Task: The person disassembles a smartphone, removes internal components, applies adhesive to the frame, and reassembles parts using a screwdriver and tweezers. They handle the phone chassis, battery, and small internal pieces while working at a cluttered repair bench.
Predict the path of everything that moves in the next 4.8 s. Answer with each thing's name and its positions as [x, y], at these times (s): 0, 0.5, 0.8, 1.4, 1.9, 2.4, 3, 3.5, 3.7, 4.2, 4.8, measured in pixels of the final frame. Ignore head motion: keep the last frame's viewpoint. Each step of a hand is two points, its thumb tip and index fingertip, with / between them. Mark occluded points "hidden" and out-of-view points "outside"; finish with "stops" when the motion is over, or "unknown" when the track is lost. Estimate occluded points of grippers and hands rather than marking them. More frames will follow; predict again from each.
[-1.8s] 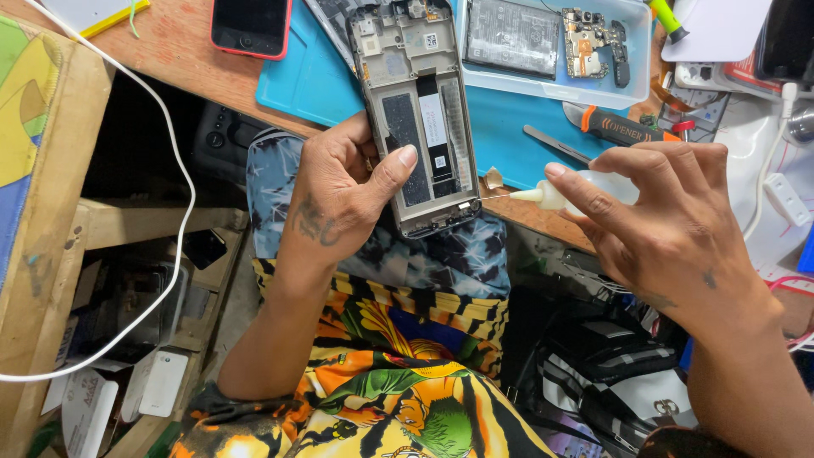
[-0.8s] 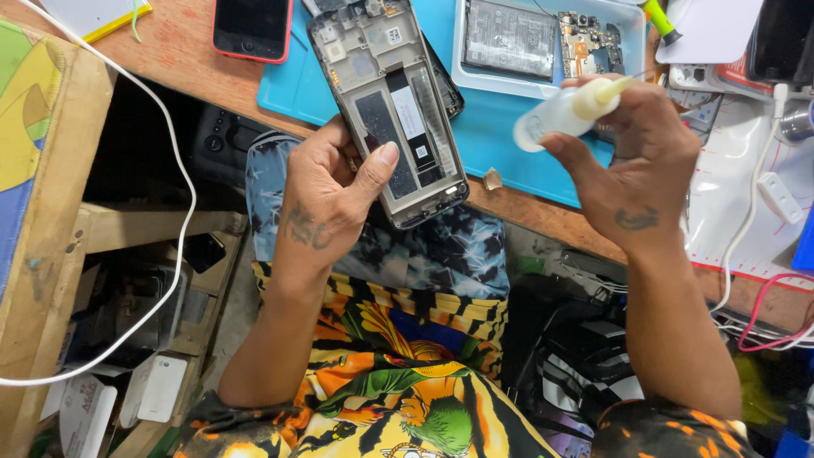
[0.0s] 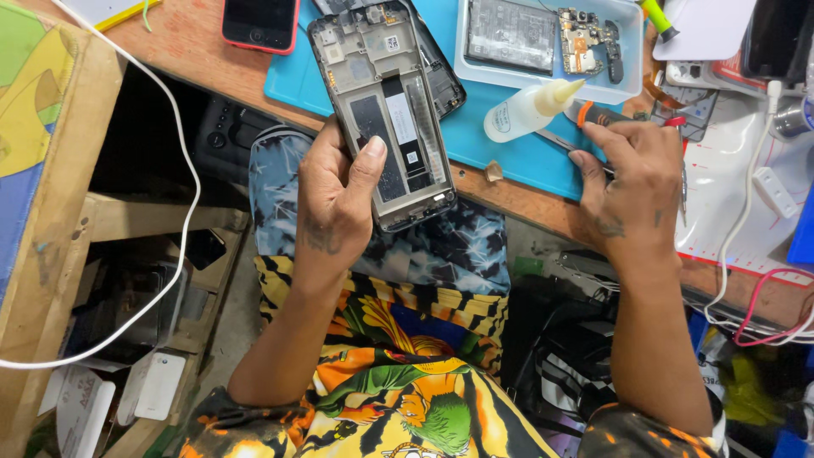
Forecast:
smartphone chassis with screen: [383, 114] [429, 138] [433, 136] [433, 135] [430, 133] [430, 132] [431, 133] [431, 136] [433, 136] stops
metal tweezers: [572, 150] [644, 169] [600, 208] [585, 208] [579, 193] [582, 201] [584, 188] [577, 196] [576, 189] [577, 205] [571, 203]
left hand: [376, 140]/[391, 121] [448, 174]/[437, 146] [454, 176]/[441, 154] [453, 175]/[441, 157] [450, 170]/[440, 148] [451, 170]/[441, 148] [451, 170]/[443, 148] [452, 174]/[445, 146] stops
right hand: [581, 158]/[587, 130] [618, 174]/[636, 171] [566, 212]/[594, 201] [550, 212]/[569, 200] [559, 195]/[579, 184] [550, 198]/[571, 188] [563, 191]/[578, 179] [561, 201]/[578, 188] [571, 191]/[583, 179] [554, 207]/[573, 201] [559, 208]/[578, 197]

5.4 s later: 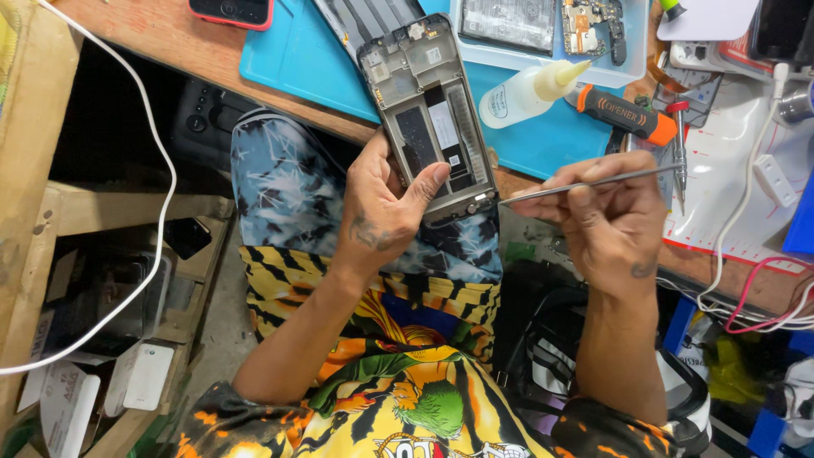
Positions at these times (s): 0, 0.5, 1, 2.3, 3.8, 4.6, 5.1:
smartphone chassis with screen: [427, 120] [417, 124] [416, 122] [415, 120] [408, 180] stops
metal tweezers: [590, 184] [600, 226] [513, 215] [505, 220] [628, 3] [629, 151] [593, 98]
left hand: [448, 165]/[438, 135] [441, 163]/[429, 134] [445, 172]/[425, 144] [447, 172]/[426, 144] [414, 210]/[414, 185] [419, 221]/[408, 215] [405, 219]/[388, 195]
right hand: [573, 189]/[587, 175] [564, 215]/[549, 210] [477, 209]/[494, 189] [478, 207]/[494, 186] [600, 20]/[608, 11] [549, 138]/[614, 91] [501, 102]/[565, 51]

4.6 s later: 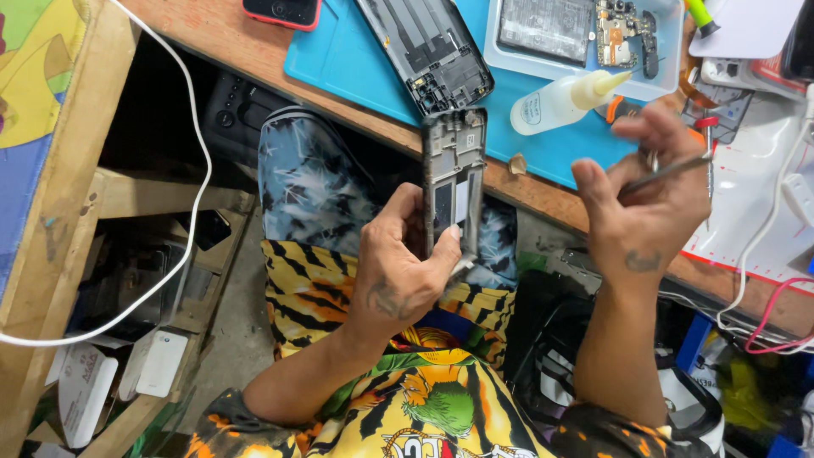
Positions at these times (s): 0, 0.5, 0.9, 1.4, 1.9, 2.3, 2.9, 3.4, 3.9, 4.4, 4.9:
needle-tip squeeze bottle: [561, 103] [572, 104] [560, 214] [550, 223] [550, 225] [555, 220] [568, 209] [573, 203] [567, 210] [584, 193] [566, 208]
metal tweezers: [661, 176] [630, 124] [597, 244] [581, 252] [578, 254] [584, 248] [594, 233] [599, 225] [592, 237] [611, 229] [593, 235]
left hand: [452, 231]/[442, 224] [440, 228]/[428, 204] [436, 221]/[444, 162] [438, 220]/[446, 158] [440, 222]/[448, 157] [440, 222]/[448, 158] [440, 223]/[448, 161] [439, 224]/[449, 163] [440, 223]/[450, 164] [439, 214]/[441, 163] [443, 229]/[441, 174]
right hand: [584, 158]/[649, 118] [540, 122]/[605, 77] [541, 235]/[559, 176] [540, 258]/[535, 186] [541, 259]/[534, 185] [547, 251]/[542, 182] [553, 233]/[554, 168] [559, 225]/[561, 158] [552, 235]/[554, 171] [565, 208]/[589, 150] [552, 232]/[564, 169]

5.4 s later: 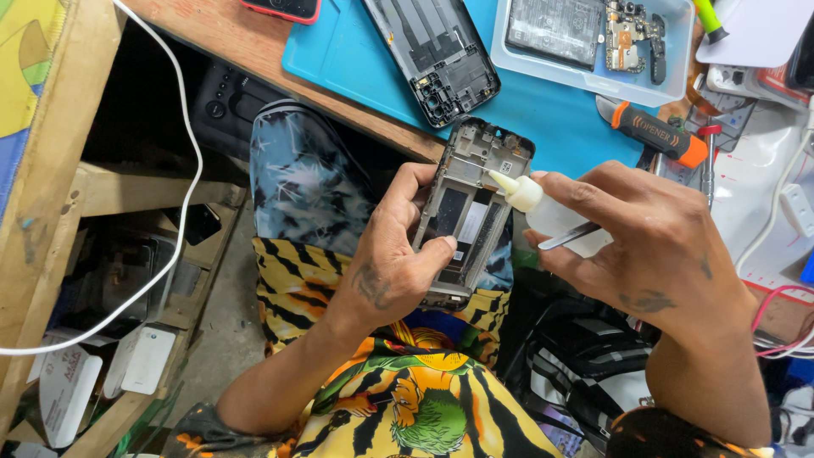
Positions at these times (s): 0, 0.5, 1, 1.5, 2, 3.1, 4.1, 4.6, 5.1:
smartphone chassis with screen: [471, 214] [471, 216] [459, 207] [450, 197] [456, 200] [469, 211] [466, 216] [475, 220] [479, 223]
needle-tip squeeze bottle: [555, 215] [553, 218] [616, 125] [598, 120] stops
metal tweezers: [570, 237] [568, 242] [600, 245] [636, 249] [678, 253] [583, 276] [551, 303] [560, 279] [560, 269]
left hand: [451, 239]/[454, 181] [451, 240]/[456, 183] [450, 220]/[445, 176] [444, 206]/[437, 168] [460, 249]/[454, 142] [502, 248]/[461, 142] [526, 260]/[440, 161] [533, 274]/[457, 157] [519, 281]/[473, 155]
right hand: [549, 255]/[542, 178] [545, 260]/[538, 185] [578, 143]/[643, 106] [581, 155]/[669, 108] [662, 256]/[629, 220] [540, 256]/[557, 251] [517, 264]/[541, 267] [535, 260]/[551, 261] [541, 258]/[555, 255]

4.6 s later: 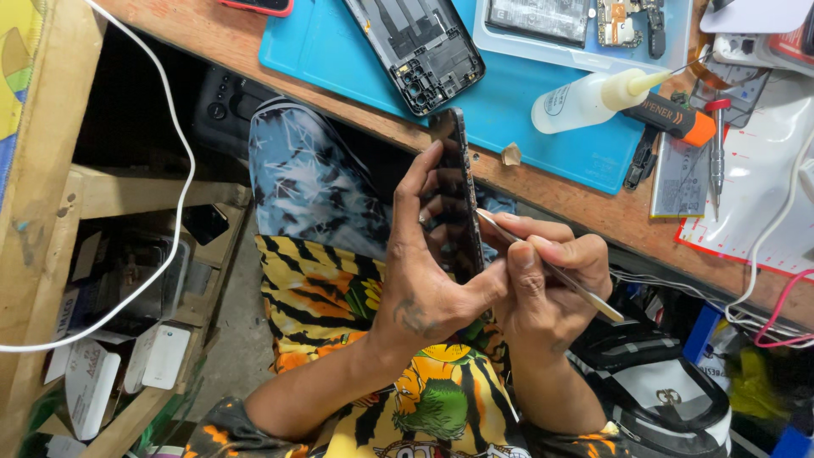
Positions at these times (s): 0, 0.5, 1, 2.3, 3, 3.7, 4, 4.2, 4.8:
smartphone chassis with screen: [458, 210] [462, 212] [471, 216] [464, 208] [474, 217] [471, 219] [472, 220] [473, 223] [480, 224]
metal tweezers: [551, 267] [551, 257] [550, 254] [627, 278] [565, 284] [570, 287] [569, 287] [566, 283] [553, 290]
left hand: [519, 263]/[437, 145] [506, 271]/[454, 142] [503, 250]/[463, 146] [498, 249]/[445, 141] [490, 255]/[465, 143] [496, 257]/[459, 145] [497, 260]/[459, 146] [496, 259]/[462, 148] [490, 235]/[474, 153]
right hand: [524, 248]/[541, 248] [531, 246]/[546, 243] [530, 245]/[544, 237] [596, 267]/[543, 230] [524, 264]/[530, 249] [531, 266]/[535, 250] [531, 262]/[535, 247] [530, 259]/[535, 244] [521, 259]/[528, 250]

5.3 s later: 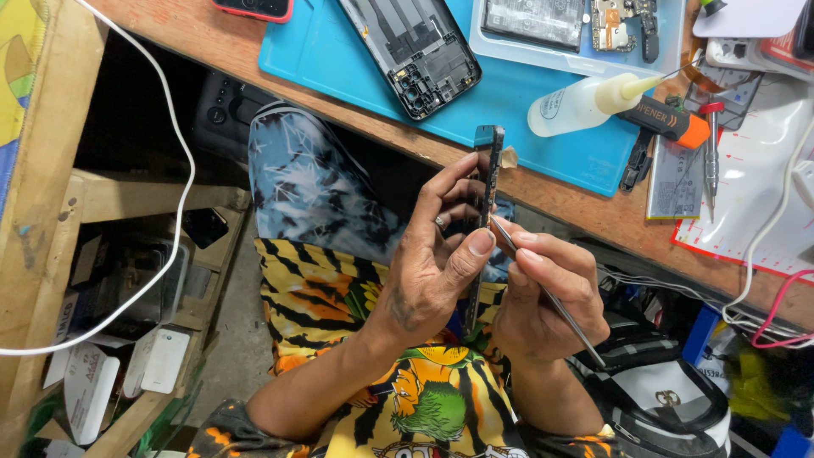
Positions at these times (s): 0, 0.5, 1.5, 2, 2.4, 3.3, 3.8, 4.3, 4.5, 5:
smartphone chassis with screen: [481, 229] [484, 230] [483, 233] [473, 230] [474, 230] [460, 256] [449, 268] stops
metal tweezers: [548, 291] [549, 288] [548, 293] [552, 296] [544, 293] [637, 261] [645, 239] [638, 245] [630, 233] [595, 218]
left hand: [492, 240]/[474, 161] [494, 244]/[480, 161] [495, 251]/[473, 162] [504, 259]/[460, 162] [504, 258]/[462, 161] [467, 267]/[479, 200] [463, 272]/[484, 224] [465, 276]/[480, 229] [463, 277]/[481, 232] [457, 273]/[479, 237]
right hand: [515, 261]/[524, 252] [517, 262]/[525, 250] [520, 267]/[527, 252] [522, 261]/[528, 250] [514, 259]/[523, 247] [583, 246]/[626, 236] [578, 233]/[602, 221] [573, 245]/[587, 234] [564, 243]/[583, 232] [561, 231]/[586, 221]

